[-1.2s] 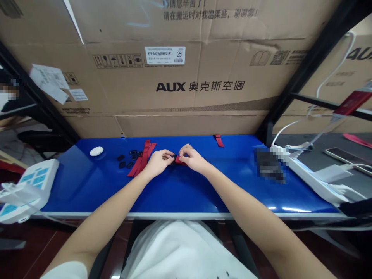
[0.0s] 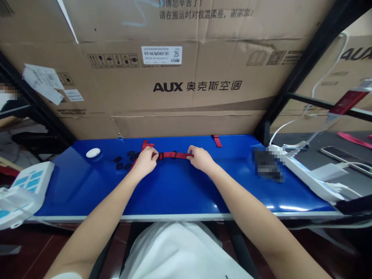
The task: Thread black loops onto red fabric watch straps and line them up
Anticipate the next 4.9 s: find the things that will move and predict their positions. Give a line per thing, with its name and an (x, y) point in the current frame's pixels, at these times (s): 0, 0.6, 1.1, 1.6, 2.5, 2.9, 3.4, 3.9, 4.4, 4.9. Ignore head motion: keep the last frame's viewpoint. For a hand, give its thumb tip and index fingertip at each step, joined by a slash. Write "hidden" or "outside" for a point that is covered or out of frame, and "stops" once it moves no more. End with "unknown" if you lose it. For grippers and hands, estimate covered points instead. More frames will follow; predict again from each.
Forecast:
red fabric watch strap: (172, 155) (174, 164) (178, 165) (175, 158) (176, 164) (174, 159) (176, 159) (177, 159) (175, 159) (179, 155)
left hand: (157, 155)/(158, 156) (174, 154)/(170, 157) (176, 157)/(174, 160) (177, 161)/(175, 155) (178, 171)/(176, 161) (176, 166)/(169, 157) (175, 165)/(169, 157) (175, 160)/(170, 156) (172, 159)/(167, 155) (177, 168)/(180, 163)
right hand: (189, 157)/(188, 153) (173, 160)/(179, 166) (173, 159)/(181, 164) (175, 156)/(177, 160) (176, 162)/(180, 161) (176, 164)/(171, 156) (177, 163)/(174, 155) (175, 164)/(173, 156) (181, 163)/(177, 156) (187, 157)/(187, 146)

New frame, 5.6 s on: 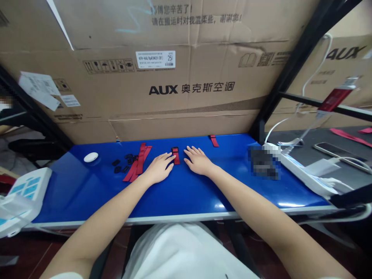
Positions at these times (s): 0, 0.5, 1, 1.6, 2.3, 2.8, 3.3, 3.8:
left hand: (174, 165)/(176, 157) (170, 162)/(170, 154) stops

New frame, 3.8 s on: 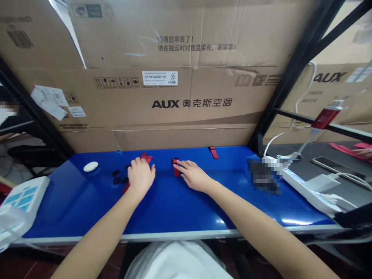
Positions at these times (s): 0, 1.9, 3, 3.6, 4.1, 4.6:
red fabric watch strap: (176, 167) (216, 154) stops
red fabric watch strap: (146, 160) (198, 168) (188, 171) (176, 168) (181, 165) (180, 164)
black strap loop: hidden hidden (156, 161) (171, 166) hidden hidden
left hand: (154, 165)/(145, 163) (136, 170)/(130, 172) (161, 163)/(159, 158) (171, 171)/(173, 163) (129, 171)/(126, 171) (135, 168)/(131, 166)
right hand: (182, 175)/(174, 166) (180, 171)/(182, 164) (172, 168)/(174, 170) (174, 165)/(174, 164) (177, 162)/(182, 164) (176, 161)/(178, 163)

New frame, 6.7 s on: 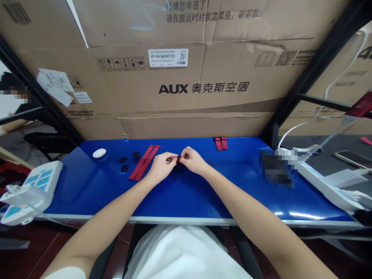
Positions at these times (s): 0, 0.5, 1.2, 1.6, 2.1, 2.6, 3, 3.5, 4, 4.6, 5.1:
black strap loop: (178, 160) (178, 157) (165, 154) hidden hidden hidden hidden hidden hidden hidden hidden
left hand: (177, 159)/(179, 157) (179, 162)/(176, 156) (166, 150)/(163, 152) (174, 151)/(170, 155) (177, 154)/(179, 156) (181, 159)/(178, 159) (180, 165)/(177, 155) (181, 163)/(175, 155) (179, 162)/(173, 154) (174, 157)/(172, 156) (181, 166)/(186, 163)
right hand: (180, 159)/(184, 160) (178, 157)/(178, 153) (185, 158)/(184, 153) (177, 160)/(180, 163) (182, 160)/(185, 162) (179, 164)/(182, 166) (179, 159)/(181, 161) (178, 163)/(173, 151) (180, 161)/(176, 154) (183, 162)/(181, 155) (189, 159)/(189, 150)

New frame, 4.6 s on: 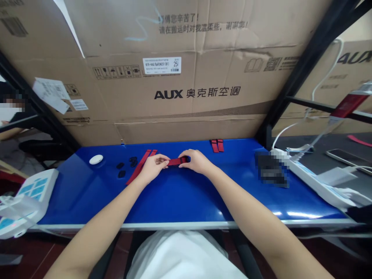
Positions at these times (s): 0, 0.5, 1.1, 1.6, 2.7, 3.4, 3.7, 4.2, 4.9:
red fabric watch strap: (176, 162) (179, 160) (179, 159) (179, 159) (179, 159) (226, 144) (229, 145) stops
red fabric watch strap: (149, 158) (149, 158) (149, 158) (149, 158) (149, 158) (165, 164) (173, 167) (185, 166) (191, 167)
left hand: (171, 161)/(169, 160) (179, 169)/(183, 167) (173, 165)/(174, 158) (173, 165)/(173, 158) (172, 165)/(170, 157) (175, 171)/(176, 162) (178, 171)/(188, 165) (138, 160)/(128, 166) (164, 159)/(165, 156)
right hand: (180, 166)/(178, 158) (186, 162)/(186, 153) (188, 163)/(185, 155) unknown

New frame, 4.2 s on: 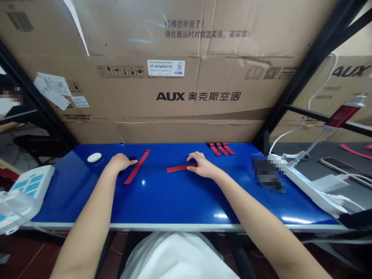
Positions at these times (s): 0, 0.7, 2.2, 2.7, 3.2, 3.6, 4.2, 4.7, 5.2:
red fabric watch strap: (185, 167) (191, 169) (188, 163) (191, 168) (192, 169) (192, 169) (189, 169) (186, 167) (185, 168)
black strap loop: hidden hidden hidden (151, 157) (164, 161) (168, 166) (170, 161) (175, 163) (174, 167)
left hand: (137, 160)/(127, 165) (164, 160)/(165, 157) unknown
right hand: (189, 167)/(188, 162) (180, 167)/(182, 169) (185, 159)/(186, 160) (181, 164)/(184, 164) (181, 164)/(184, 165) (181, 165)/(184, 166) (179, 165)/(181, 165) (178, 163)/(181, 164) (179, 163)/(179, 163)

